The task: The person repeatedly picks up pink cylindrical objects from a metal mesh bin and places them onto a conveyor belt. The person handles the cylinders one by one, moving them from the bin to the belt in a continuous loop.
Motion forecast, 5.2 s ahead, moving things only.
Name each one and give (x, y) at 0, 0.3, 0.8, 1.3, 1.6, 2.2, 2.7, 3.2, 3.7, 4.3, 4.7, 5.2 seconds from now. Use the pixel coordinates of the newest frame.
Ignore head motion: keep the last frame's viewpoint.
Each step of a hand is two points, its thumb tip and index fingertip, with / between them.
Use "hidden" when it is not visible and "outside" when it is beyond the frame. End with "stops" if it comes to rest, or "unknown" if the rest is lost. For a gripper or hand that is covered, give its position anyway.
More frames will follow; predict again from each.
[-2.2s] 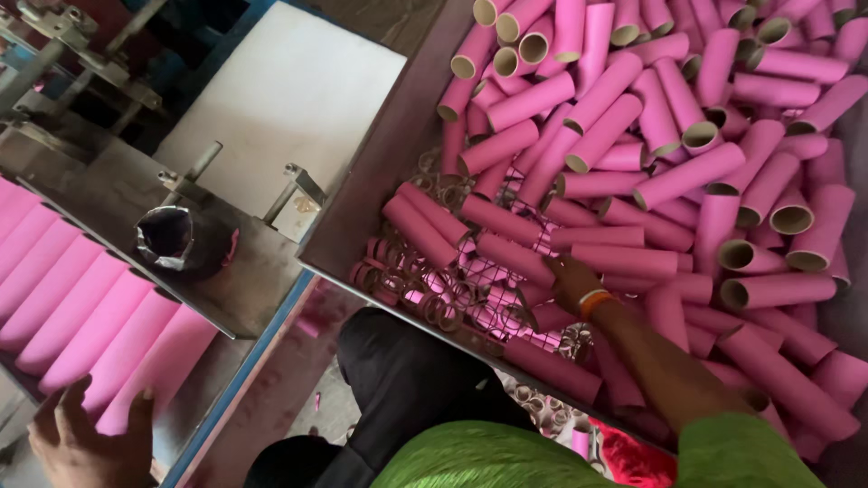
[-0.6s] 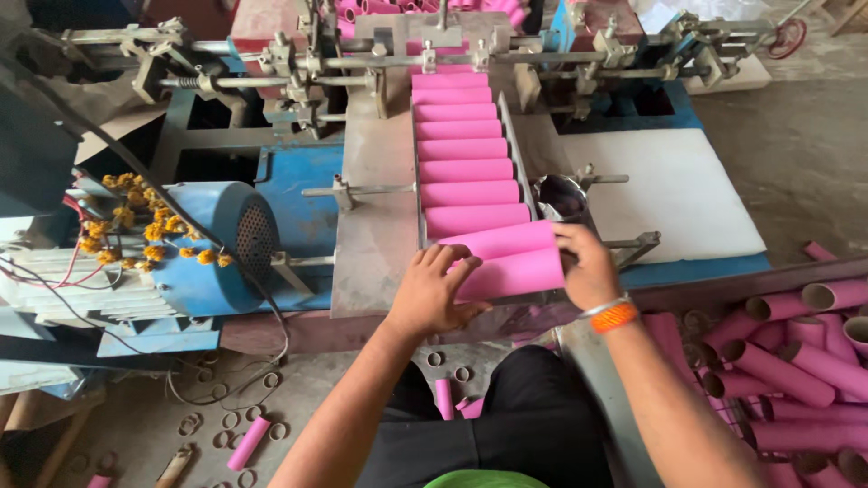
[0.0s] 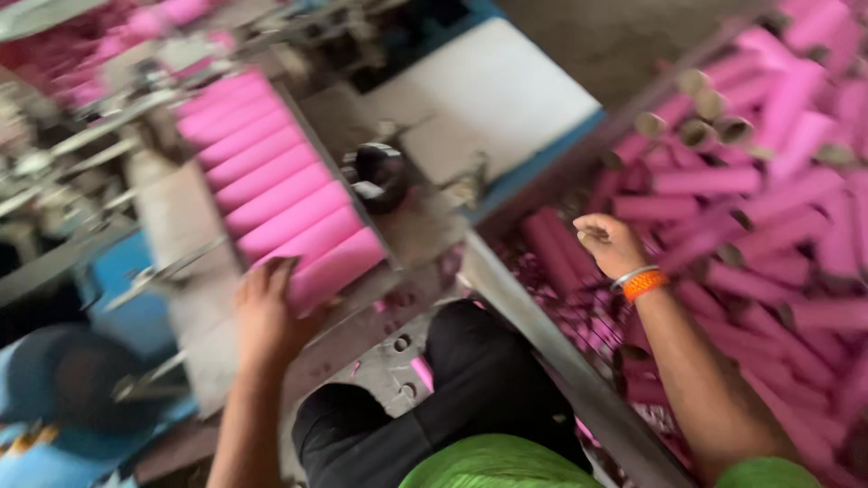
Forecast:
pair of pink cardboard tubes: (319, 253) (328, 260) (297, 252) (240, 264) (217, 241) (217, 241) (217, 241) (217, 241) (217, 241) hidden hidden hidden
pair of pink cardboard tubes: (553, 251) (553, 251) (584, 236) (449, 209) (345, 284) (330, 278) (283, 244) (289, 236) (290, 199) stops
pink cardboard tube: hidden hidden hidden hidden hidden hidden (356, 177) (347, 114) (349, 252) (307, 257) (309, 244) (309, 223)
pair of pink cardboard tubes: hidden hidden hidden hidden hidden hidden hidden hidden hidden (611, 306) (611, 306) (589, 299)
left hand: (330, 303)/(294, 258) (324, 304)/(293, 262) (319, 293)/(282, 258) (313, 287)/(277, 257) (362, 341)/(326, 298) (341, 337)/(318, 293) (351, 287)/(280, 244) (303, 274)/(219, 249) (330, 288)/(309, 262) (301, 284)/(270, 271) (292, 280)/(266, 275) (303, 274)/(278, 260)
right hand: (579, 236)/(575, 225) (568, 305)/(582, 268) (630, 231)/(626, 221) (512, 181)/(502, 150) (388, 242)/(374, 225) (500, 234)/(496, 222) (376, 142)/(365, 125) (339, 98)/(326, 88) (382, 249)/(379, 238) (644, 304)/(655, 283) (619, 291)/(623, 263) (598, 272)/(599, 265)

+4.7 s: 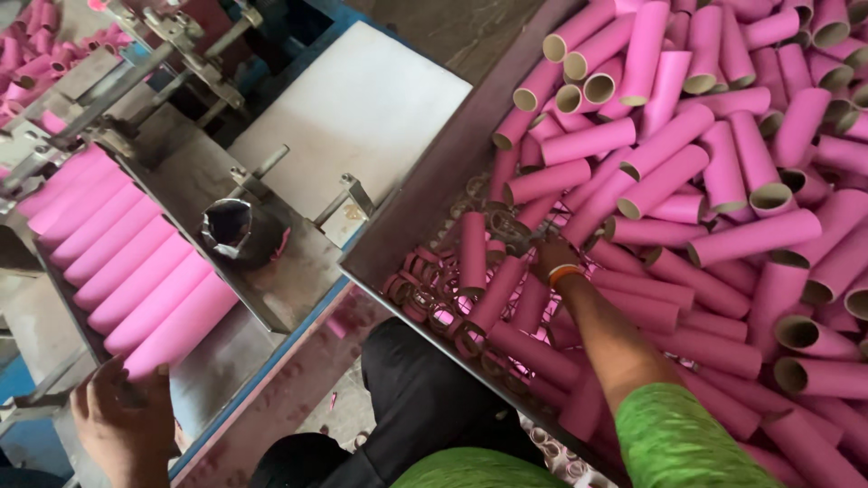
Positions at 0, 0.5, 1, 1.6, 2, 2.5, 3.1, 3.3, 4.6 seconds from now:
pink cardboard tube: (183, 325) (164, 309) (121, 295) (121, 295) (121, 295) (121, 295) (121, 295) (121, 295) hidden
pair of pink cardboard tubes: (511, 296) (495, 290) (422, 224) (162, 354) (151, 334) (161, 316) (157, 315) (145, 314) (96, 285)
pair of pink cardboard tubes: hidden hidden hidden hidden hidden (629, 299) (651, 298) (644, 232) (175, 341)
left hand: (163, 373)/(127, 379) (160, 369)/(122, 365) (140, 365)/(93, 360) (202, 389)/(154, 365) (190, 380)/(128, 353) (165, 381)/(124, 376) (171, 366)/(123, 362) (171, 369)/(121, 358) (192, 395)/(152, 373)
right hand: (531, 269)/(528, 241) (509, 256)/(509, 248) (486, 159)/(480, 140) (217, 277)/(219, 268) (501, 222)/(503, 211) (549, 327)/(544, 310) (576, 281)/(579, 265) (603, 245)/(609, 230) (395, 223)/(396, 210)

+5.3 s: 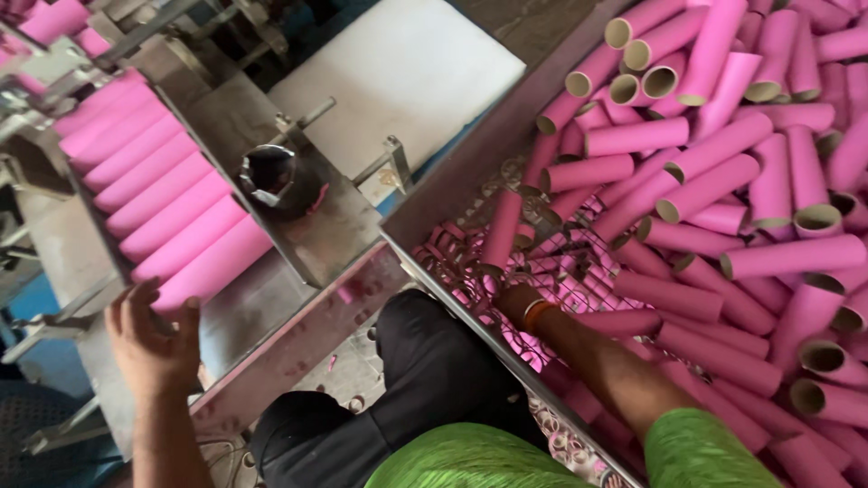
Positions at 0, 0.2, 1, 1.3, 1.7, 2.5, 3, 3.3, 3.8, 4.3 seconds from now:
pair of pink cardboard tubes: (201, 253) (201, 251) (167, 213) (167, 213) (167, 213) (167, 213) (167, 213) (167, 213) (167, 213) hidden
pair of pink cardboard tubes: (597, 325) (567, 289) (400, 166) (221, 283) (204, 285) (214, 253) (213, 250) (184, 249) (61, 289) (61, 289)
pair of pink cardboard tubes: hidden hidden hidden hidden hidden (538, 305) (543, 307) (528, 294) (381, 189) (239, 260)
left hand: (198, 302)/(159, 289) (196, 301)/(160, 291) (201, 312)/(147, 283) (253, 329)/(208, 291) (240, 325)/(206, 292) (203, 312)/(167, 303) (214, 302)/(177, 292) (213, 301)/(171, 282) (174, 347)/(94, 293) (197, 295)/(158, 248)
right hand: (509, 313)/(500, 308) (495, 292)/(491, 286) (440, 129)/(444, 94) (256, 227)/(252, 209) (407, 189)/(407, 170) (577, 343)/(567, 301) (565, 275)/(576, 270) (543, 299)/(554, 294) (417, 147)/(400, 146) (218, 211)/(243, 222)

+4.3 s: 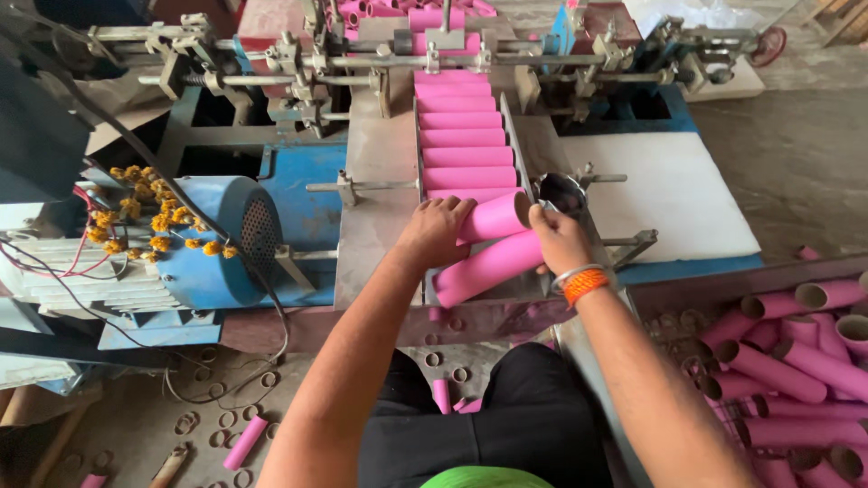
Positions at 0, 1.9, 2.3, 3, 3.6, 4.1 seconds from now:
pair of pink cardboard tubes: (491, 247) (474, 231) (501, 224) (473, 185) stops
pair of pink cardboard tubes: hidden outside outside (487, 254) (469, 240) (440, 228)
left hand: (466, 250)/(473, 204) (487, 248)/(475, 220) (476, 264)/(466, 232) (474, 300)/(478, 257) (455, 273)/(446, 230) (425, 254)/(415, 227)
right hand: (531, 211)/(525, 227) outside outside (528, 233)/(536, 222) (743, 424)/(745, 421) (717, 402)/(724, 382)

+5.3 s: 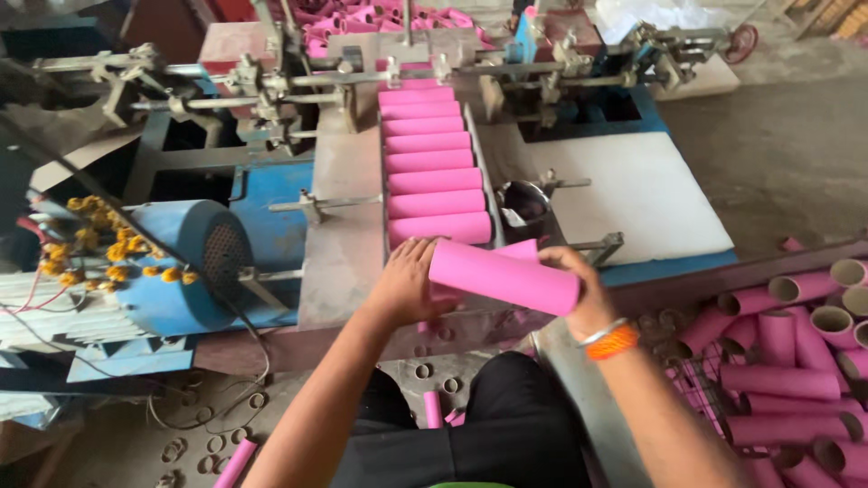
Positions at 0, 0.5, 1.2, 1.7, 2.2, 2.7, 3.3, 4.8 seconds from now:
pink cardboard tube: (505, 278) (586, 162) (523, 206) (459, 264) (449, 238) stops
pink cardboard tube: (495, 260) (451, 244) (435, 237) (437, 219) (437, 219) (437, 219) (437, 219) hidden
pair of pink cardboard tubes: hidden hidden hidden hidden (799, 436) (802, 444) (747, 450) (434, 245)
left hand: (455, 298)/(444, 238) (415, 252)/(420, 234) (452, 273)/(431, 218) (441, 297)/(430, 243) unknown
right hand: (551, 275)/(546, 261) (634, 144)/(618, 137) (567, 167)/(550, 169) (631, 343)/(635, 330) outside/(755, 473) (755, 473)/(760, 462) (797, 457)/(799, 440) (676, 455)/(692, 430)

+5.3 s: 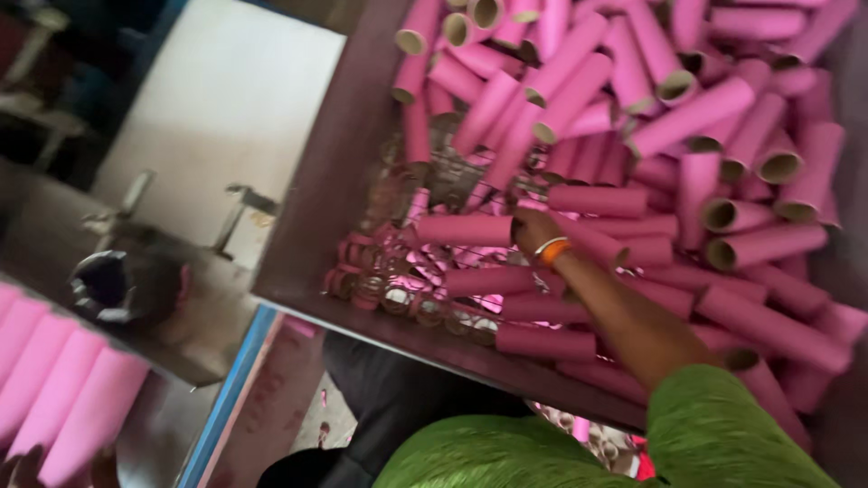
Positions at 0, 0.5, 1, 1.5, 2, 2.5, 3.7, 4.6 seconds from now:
pair of pink cardboard tubes: (54, 413) (42, 388) (42, 388) (42, 388) (42, 388) hidden hidden hidden
pair of pink cardboard tubes: (468, 230) (548, 255) (311, 222) (109, 438) (76, 434) (68, 423) outside outside
pair of pink cardboard tubes: hidden hidden hidden hidden (459, 234) (478, 217) (93, 438) (82, 463)
right hand: (513, 228)/(514, 226) (588, 246)/(588, 240) (363, 177)/(347, 150) (141, 352)/(123, 362) (445, 205)/(439, 201) (508, 224)/(536, 209) (124, 335)/(105, 319) (463, 226)/(457, 214)

